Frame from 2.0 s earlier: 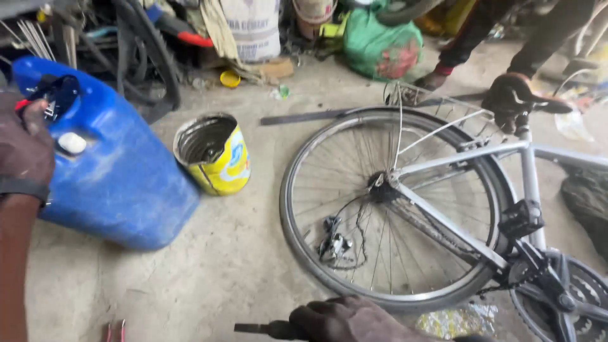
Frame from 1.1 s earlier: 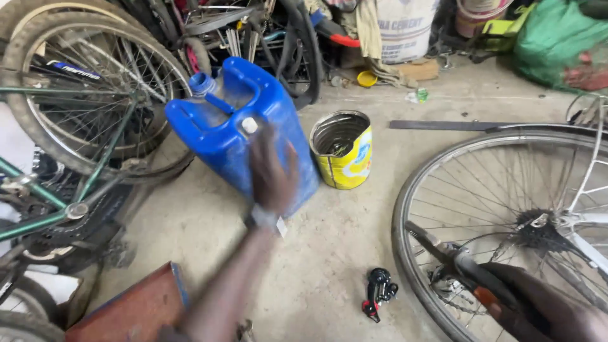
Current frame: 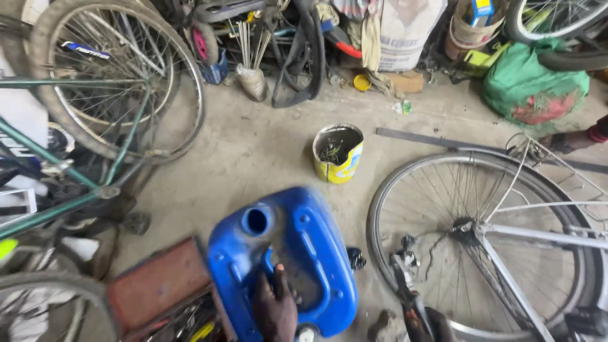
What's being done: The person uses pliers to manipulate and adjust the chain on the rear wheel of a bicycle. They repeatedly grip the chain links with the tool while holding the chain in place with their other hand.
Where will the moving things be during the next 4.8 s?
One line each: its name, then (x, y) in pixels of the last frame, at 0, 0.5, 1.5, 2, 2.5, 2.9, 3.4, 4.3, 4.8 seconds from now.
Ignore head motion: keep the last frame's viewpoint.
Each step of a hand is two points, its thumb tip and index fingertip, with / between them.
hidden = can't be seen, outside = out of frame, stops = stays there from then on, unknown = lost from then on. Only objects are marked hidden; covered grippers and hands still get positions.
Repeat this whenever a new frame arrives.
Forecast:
pliers with black and orange handles: (411, 302) outside outside outside outside outside outside outside outside
blue plastic jerrycan: (282, 266) outside outside outside outside outside stops
left hand: (281, 270)/(281, 269) outside/(302, 331) outside unknown
right hand: (411, 323)/(415, 316) outside outside outside outside outside outside outside outside

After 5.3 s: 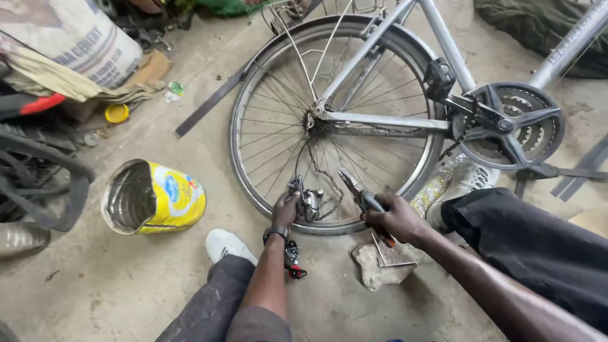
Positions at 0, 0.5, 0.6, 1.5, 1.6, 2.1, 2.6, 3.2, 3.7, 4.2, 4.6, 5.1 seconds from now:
pliers with black and orange handles: (366, 201) (368, 202) (375, 207) (351, 204) (351, 202) (354, 197) (354, 201) (349, 201) (345, 208) (336, 216) (348, 210) (339, 213)
silver derailleur: (308, 200) (322, 196) (326, 191) (344, 177) (344, 177) (346, 177) (349, 178) (341, 179) (336, 187) (321, 193) (316, 199) (327, 187)
left hand: (298, 194)/(293, 195) (316, 181)/(312, 183) (316, 170)/(320, 173) (329, 157)/(338, 158) (330, 158)/(338, 158) (339, 162)/(342, 160) (339, 165)/(340, 159) (326, 165)/(334, 157) (315, 153)/(330, 152) (319, 146)/(324, 164) (329, 151)/(329, 176) (311, 145)/(322, 163)
right hand: (367, 220)/(370, 220) (368, 221)/(370, 217) (374, 227)/(375, 221) (361, 227)/(351, 214) (361, 232)/(350, 212) (367, 232)/(351, 206) (360, 231)/(350, 210) (357, 208)/(344, 209) (345, 208)/(335, 228) (336, 213)/(337, 238) (351, 213)/(350, 230) (341, 214)/(330, 228)

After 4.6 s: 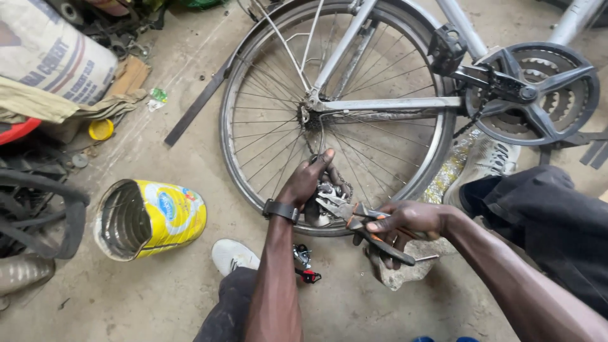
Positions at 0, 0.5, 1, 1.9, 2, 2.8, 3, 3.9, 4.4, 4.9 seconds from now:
pliers with black and orange handles: (361, 219) (350, 222) (351, 226) (351, 268) (353, 278) (336, 278) (336, 278) (347, 270) (360, 287) (398, 226)
silver derailleur: (323, 201) (335, 187) (332, 187) (327, 188) (327, 190) (332, 196) (333, 198) (322, 194) (326, 192) (335, 200)
left hand: (332, 152)/(336, 180) (310, 147)/(326, 166) (311, 146)/(329, 163) (305, 147)/(319, 157) (306, 147)/(320, 158) (323, 145)/(321, 159) (324, 147)/(321, 161) (301, 155)/(318, 161) (315, 153)/(322, 172) (336, 153)/(328, 159)
right hand: (365, 227)/(366, 245) (353, 227)/(342, 244) (357, 230)/(338, 240) (355, 286)/(348, 278) (350, 293)/(349, 286) (338, 187)/(348, 188) (337, 189)/(346, 190) (350, 283)/(359, 274) (363, 278)/(370, 287) (411, 245)/(415, 243)

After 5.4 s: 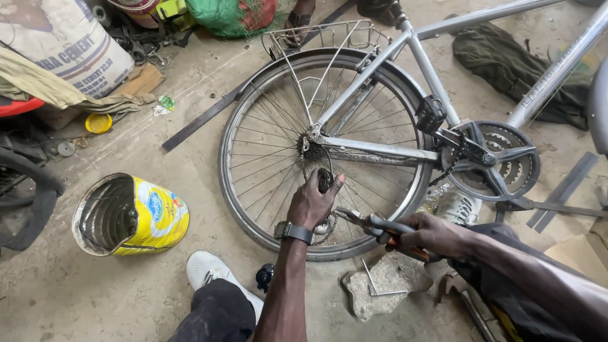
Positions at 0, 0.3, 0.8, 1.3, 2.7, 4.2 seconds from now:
pliers with black and orange handles: (378, 227) (376, 231) (370, 225) (367, 225) (366, 215) (374, 234)
left hand: (345, 175)/(323, 175) (345, 179)/(328, 179) (345, 181)/(330, 190) (336, 174)/(323, 181) (332, 172)/(323, 173) (332, 174)/(324, 175)
right hand: (405, 247)/(391, 245) (408, 241)/(390, 243) (403, 240)/(388, 243) (402, 247)/(378, 232) (396, 230)/(381, 221) (402, 251)/(381, 250)

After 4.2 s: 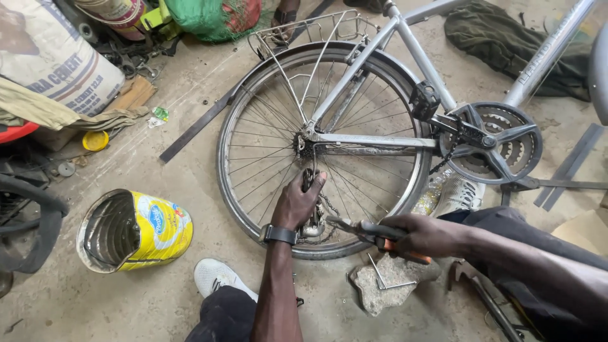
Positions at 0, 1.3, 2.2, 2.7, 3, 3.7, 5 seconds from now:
pliers with black and orange handles: (371, 233) (369, 228) (367, 233) (362, 222) (366, 235) (336, 307) (334, 329)
silver derailleur: (313, 217) (316, 216) (316, 218) (312, 219) (312, 217) (315, 214) (333, 223)
left hand: (324, 174)/(318, 175) (324, 179)/(323, 174) (334, 186)/(332, 176) (327, 177)/(319, 181) (325, 179)/(321, 177) (299, 171)/(321, 177) (300, 197)/(325, 199)
right hand: (403, 247)/(382, 247) (403, 245)/(381, 245) (402, 247)/(380, 246) (389, 238)/(374, 227) (400, 250)/(375, 249) (352, 326)/(343, 301) (349, 215)/(349, 213)

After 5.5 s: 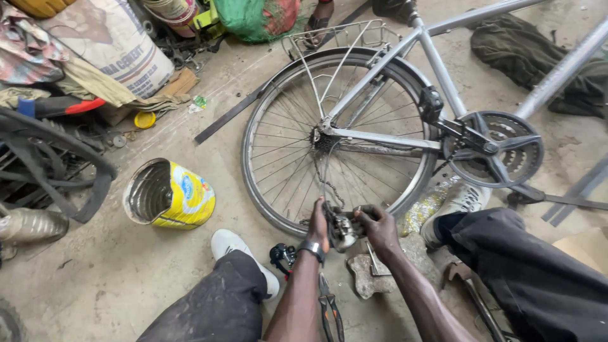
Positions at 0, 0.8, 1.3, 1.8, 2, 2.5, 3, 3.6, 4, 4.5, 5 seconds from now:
silver derailleur: (341, 228) (342, 230) (334, 235) (326, 223) (330, 222) (333, 224) (343, 219) (349, 227) (382, 244) (356, 221) (353, 223)
black gear cable: (314, 166) (314, 166) (331, 163) (328, 156) (327, 153) (330, 152) (329, 145) (329, 148) (334, 149) (320, 152) (318, 162)
left hand: (319, 198)/(326, 200) (328, 197)/(334, 195) (325, 194)/(329, 198) (319, 179)/(324, 186) (326, 176)/(328, 185) (322, 181)/(328, 193) (336, 189)/(346, 190) (354, 198)/(362, 205) (367, 208)/(379, 215) (340, 178)/(350, 192) (346, 181)/(346, 184)
right hand: (357, 213)/(357, 211) (359, 220)/(360, 217) (331, 199)/(333, 199) (327, 173)/(327, 175) (330, 165)/(326, 165) (331, 162)/(326, 163) (328, 154)/(323, 156) (330, 164)/(322, 161) (336, 165)/(332, 163) (337, 172)/(328, 168) (363, 186)/(356, 189)

